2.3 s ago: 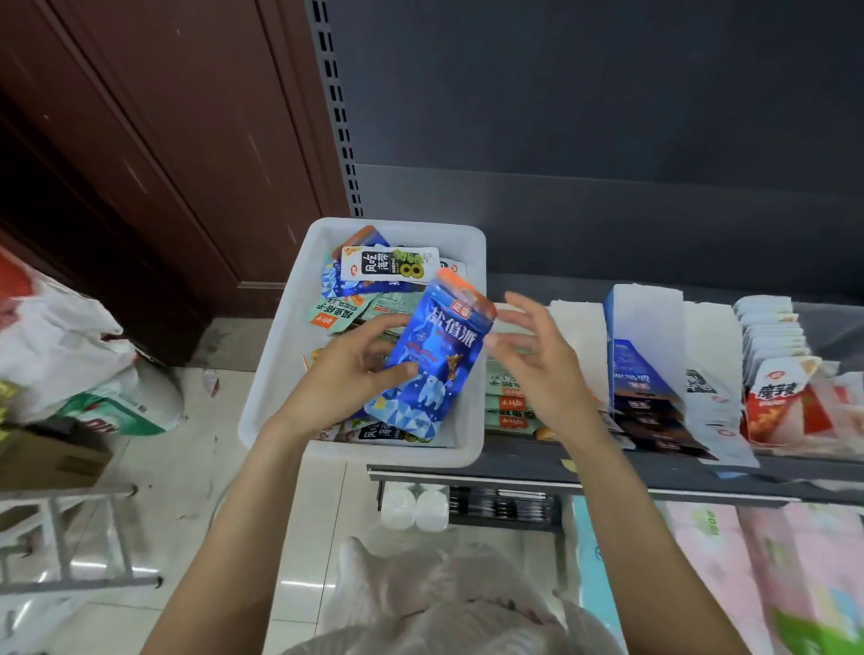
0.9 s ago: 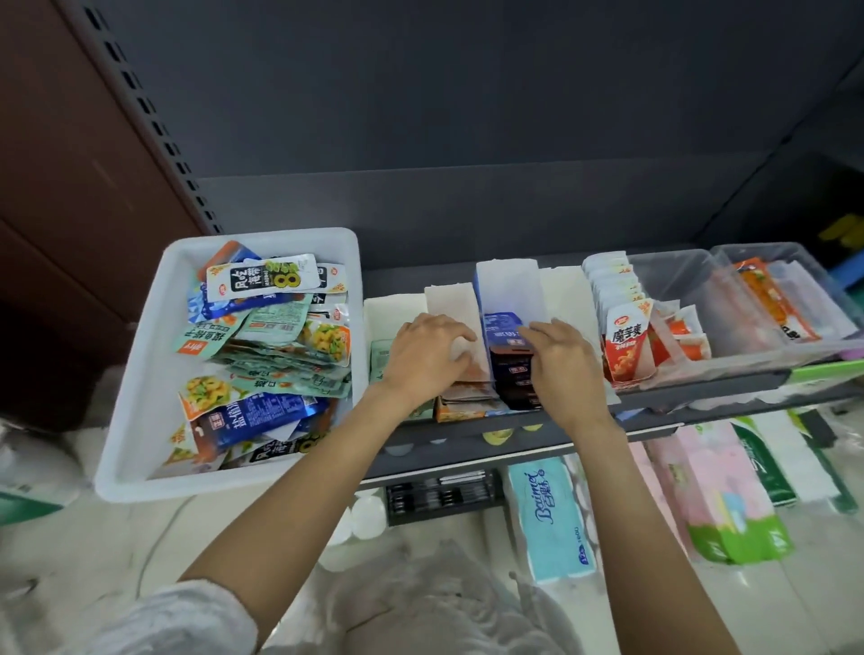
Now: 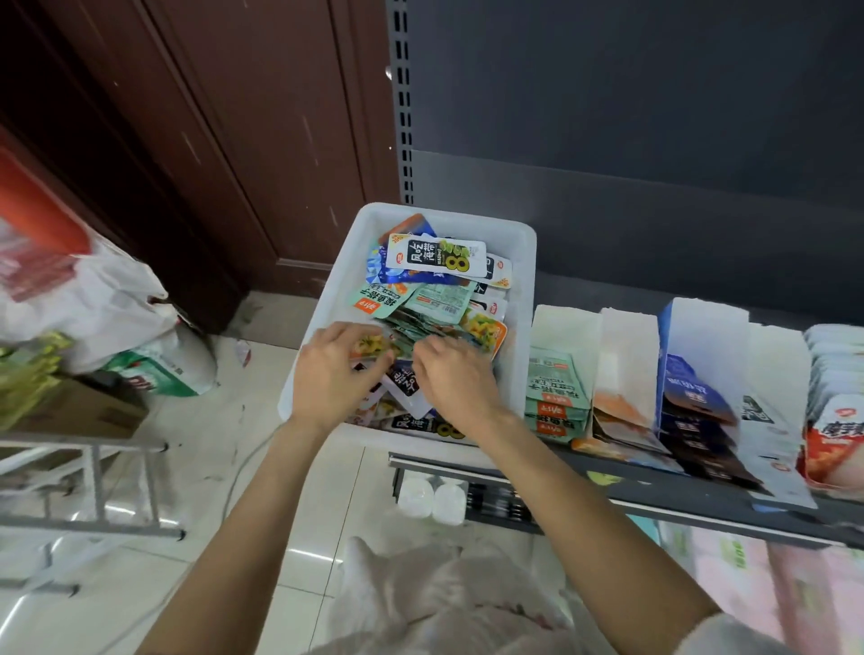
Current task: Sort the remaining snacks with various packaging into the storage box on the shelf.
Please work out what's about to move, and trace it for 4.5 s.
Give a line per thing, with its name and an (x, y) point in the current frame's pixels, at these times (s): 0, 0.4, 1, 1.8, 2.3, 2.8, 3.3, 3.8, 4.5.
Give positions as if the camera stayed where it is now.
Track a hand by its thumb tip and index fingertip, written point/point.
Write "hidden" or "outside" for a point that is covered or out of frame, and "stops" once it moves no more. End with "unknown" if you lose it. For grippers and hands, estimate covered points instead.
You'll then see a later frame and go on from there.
blue snack pouch: (462, 353) (486, 333) (826, 376) (767, 395) (701, 374) stops
green snack packet: hidden hidden hidden hidden hidden (429, 336) (449, 295) (553, 296) (554, 366)
left hand: (392, 348)/(381, 331) (444, 335)/(451, 326) (769, 357)/(787, 349) (707, 369)/(718, 359) (650, 358)/(661, 343) (399, 341)/(403, 320) (402, 291)/(393, 279) (533, 297)/(531, 281) (506, 361)/(530, 344)
right hand: (416, 367)/(419, 364) (515, 329)/(517, 330) outside (859, 433)/(844, 397) (731, 388)/(720, 353) (460, 337)/(454, 318) (502, 303)/(497, 299) (585, 299)/(630, 242) (582, 393)/(574, 373)

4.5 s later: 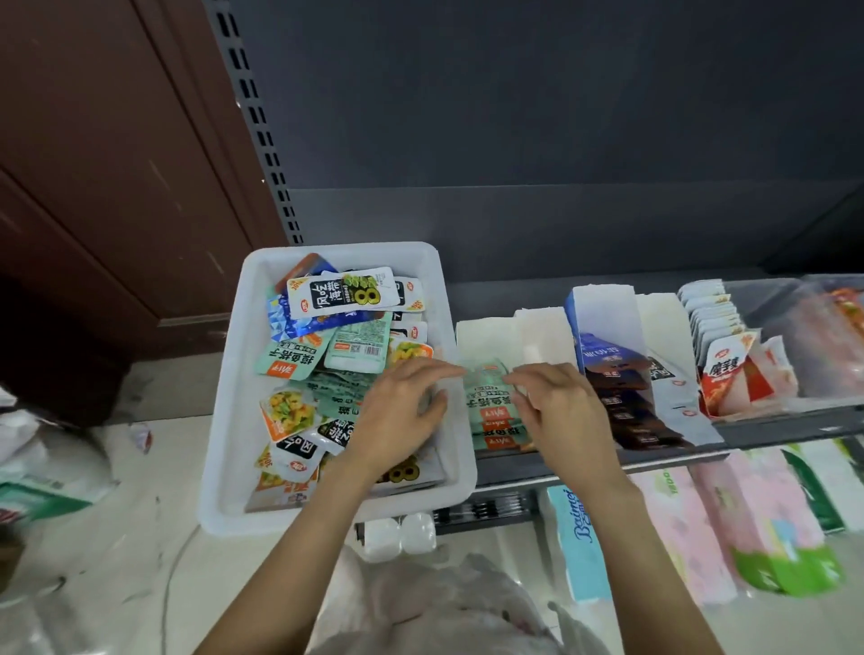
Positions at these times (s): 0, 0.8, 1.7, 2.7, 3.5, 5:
green snack packet: (358, 343) (383, 319) (502, 336) (490, 382) hidden hidden
green snack packet: hidden hidden hidden (346, 390) (383, 306) (489, 382)
left hand: (442, 390)/(461, 367) (324, 342)/(309, 320) (488, 334)/(495, 326) (313, 374)/(307, 362) (325, 331)/(351, 324) (316, 391)/(304, 367)
right hand: (520, 401)/(508, 384) (410, 309)/(408, 308) (528, 330)/(549, 277) (384, 379)/(364, 369) (417, 331)/(396, 322) (372, 382)/(358, 364)

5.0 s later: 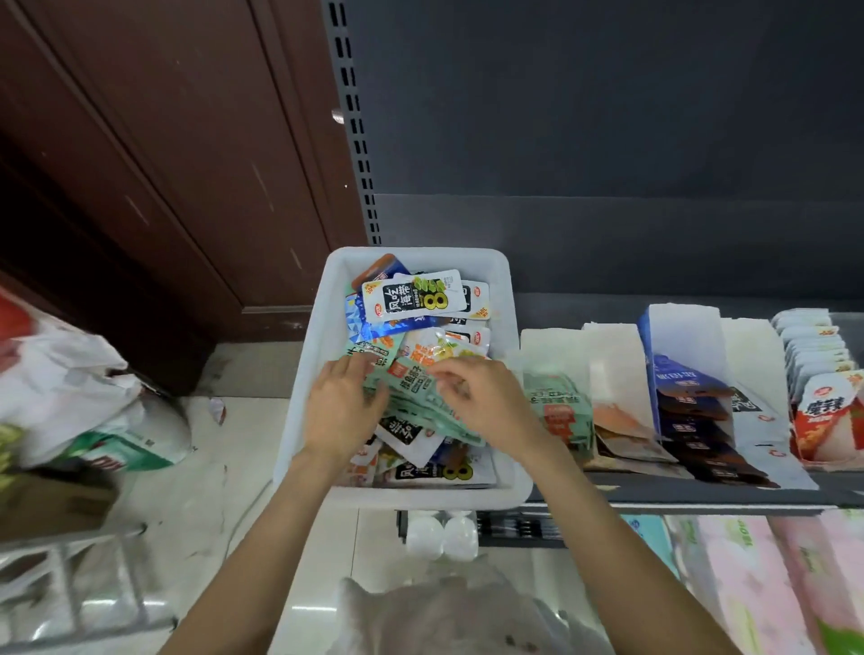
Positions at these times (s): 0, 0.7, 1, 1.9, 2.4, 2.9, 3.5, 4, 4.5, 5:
green snack packet: (409, 382) (454, 378) (550, 366) (553, 384) (555, 392) hidden hidden hidden hidden hidden
green snack packet: hidden hidden hidden (459, 403) (391, 389) (481, 364) (581, 381) (547, 383) (547, 383) hidden
green snack packet: hidden hidden hidden hidden hidden hidden (482, 400) (482, 400) (380, 391) (413, 361)
left hand: (382, 382)/(373, 359) (439, 373)/(435, 354) (506, 369)/(514, 353) (437, 371)/(440, 360) (369, 376)/(371, 358) (462, 348)/(470, 339) (566, 375)/(572, 368) (447, 373)/(454, 353) (379, 398)/(376, 368) (428, 358)/(430, 352)
right hand: (437, 379)/(425, 360) (474, 360)/(484, 324) (572, 358)/(575, 349) (488, 385)/(469, 361) (412, 393)/(400, 378) (496, 376)/(516, 336) (625, 378)/(611, 369) (572, 376)/(550, 350) (410, 414)/(404, 382) (452, 366)/(471, 326)

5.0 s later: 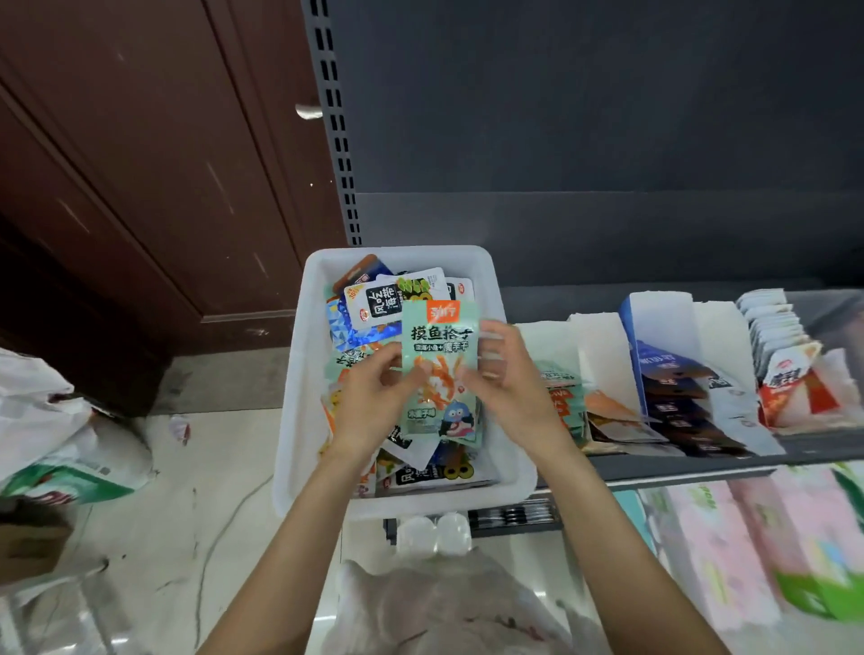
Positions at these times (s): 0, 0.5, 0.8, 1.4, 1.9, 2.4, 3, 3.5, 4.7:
green snack packet: (440, 367) (623, 344) (603, 341) (571, 361) (553, 372) (553, 372) hidden hidden hidden
green snack packet: hidden (410, 396) (410, 396) (407, 395) (406, 394) (434, 372) (602, 341) (548, 366) hidden
green snack packet: hidden hidden hidden hidden hidden hidden (422, 398) (422, 398) (525, 313)
left hand: (428, 360)/(430, 353) (539, 340)/(544, 307) (548, 338)/(554, 310) (488, 361)/(497, 344) (373, 407)/(373, 382) (410, 381)/(381, 352) (579, 334)/(583, 329) (539, 372)/(546, 344) (490, 328)/(496, 323)
right hand: (454, 366)/(470, 325) (646, 335)/(645, 337) (615, 360)/(602, 343) (561, 368)/(544, 351) (407, 408)/(426, 383) (458, 352)/(458, 352) (644, 348)/(636, 348) (581, 364)/(554, 339) (536, 322)/(549, 314)

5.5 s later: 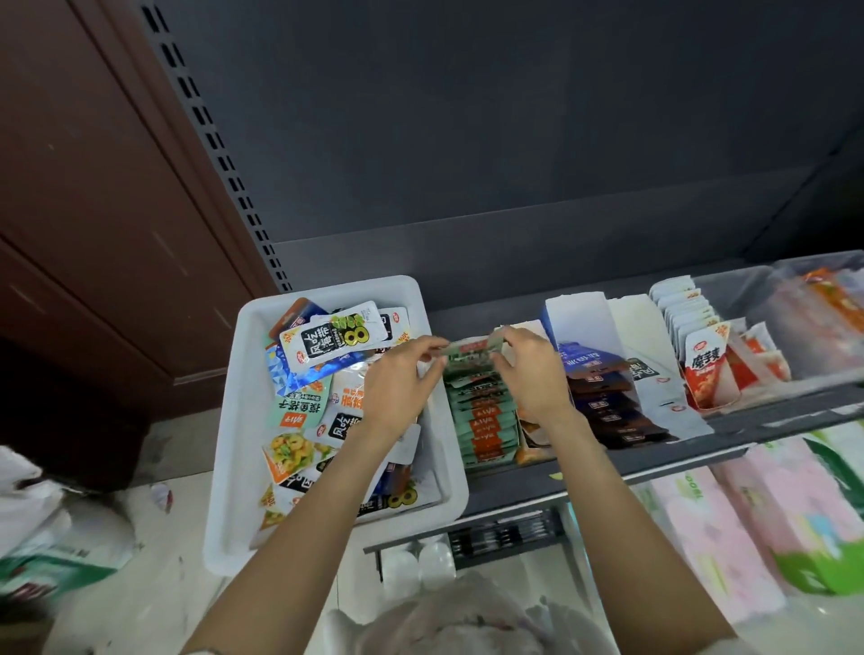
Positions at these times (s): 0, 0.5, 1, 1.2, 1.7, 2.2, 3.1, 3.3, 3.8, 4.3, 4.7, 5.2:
green snack packet: (468, 351) (474, 360) (479, 369) (479, 369) hidden hidden hidden hidden hidden hidden hidden hidden
green snack packet: (301, 406) (301, 406) (301, 406) (329, 413) (442, 329) (483, 333) (472, 370) stops
white and black seaweed snack packet: (332, 336) (332, 336) (332, 336) (332, 336) (332, 336) (332, 336) (332, 336) (330, 350) (331, 397) (329, 385) (507, 348) (730, 333)
left hand: (443, 355)/(447, 344) (367, 376)/(372, 367) (312, 438)/(310, 419) (299, 424)/(294, 395) (417, 342)/(419, 328) (460, 348)/(458, 347) (404, 361)/(416, 347) (313, 373)/(316, 355) (315, 396)/(285, 367) (322, 393)/(318, 376) (486, 341)/(499, 325) (608, 372)/(603, 339)
right hand: (493, 351)/(494, 338) (420, 359)/(408, 352) (307, 403)/(330, 394) (350, 400)/(351, 393) (456, 320)/(455, 287) (512, 307)/(500, 305) (470, 341)/(457, 332) (385, 344)/(370, 336) (371, 410)/(354, 374) (333, 421)/(337, 413) (535, 355)/(550, 296) (783, 340)/(772, 333)

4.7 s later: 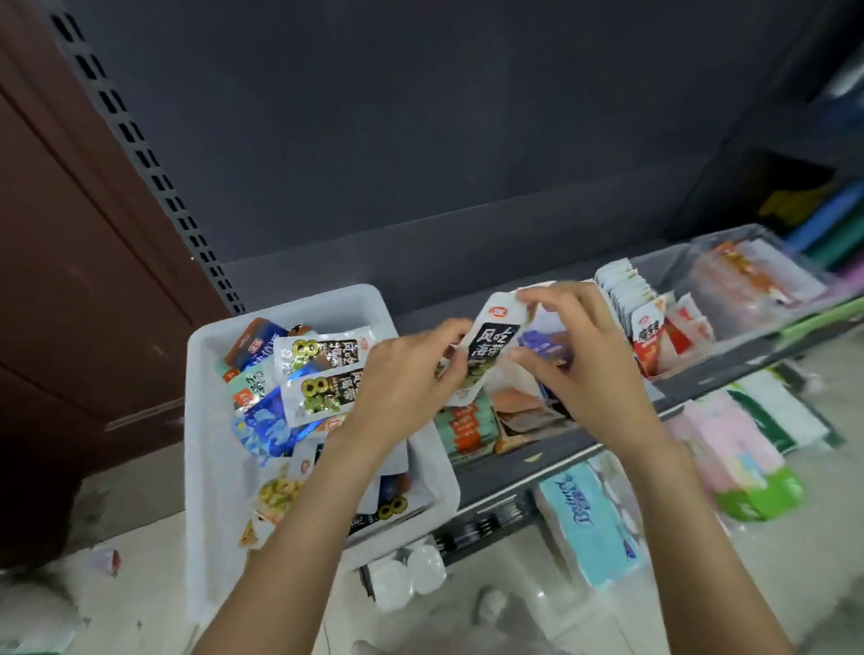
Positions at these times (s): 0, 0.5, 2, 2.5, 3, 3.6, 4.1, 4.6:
white and black seaweed snack packet: (486, 344) (669, 306) (596, 344) (596, 344) (596, 344) hidden hidden hidden
white and black seaweed snack packet: (350, 452) (350, 452) (350, 434) (565, 340) (646, 317) (621, 330) (600, 341) (600, 341)
left hand: (466, 341)/(476, 323) (571, 355)/(562, 325) (297, 456)/(256, 428) (520, 354)/(523, 346) (616, 313)/(614, 312) (579, 338)/(572, 335) (330, 497)/(317, 463) (304, 479)/(299, 452)
right hand: (513, 348)/(521, 291) (712, 307)/(702, 303) (360, 423)/(339, 401) (588, 331)/(598, 315) (676, 319)/(670, 313) (613, 339)/(588, 324) (353, 474)/(353, 458) (354, 474)/(351, 448)

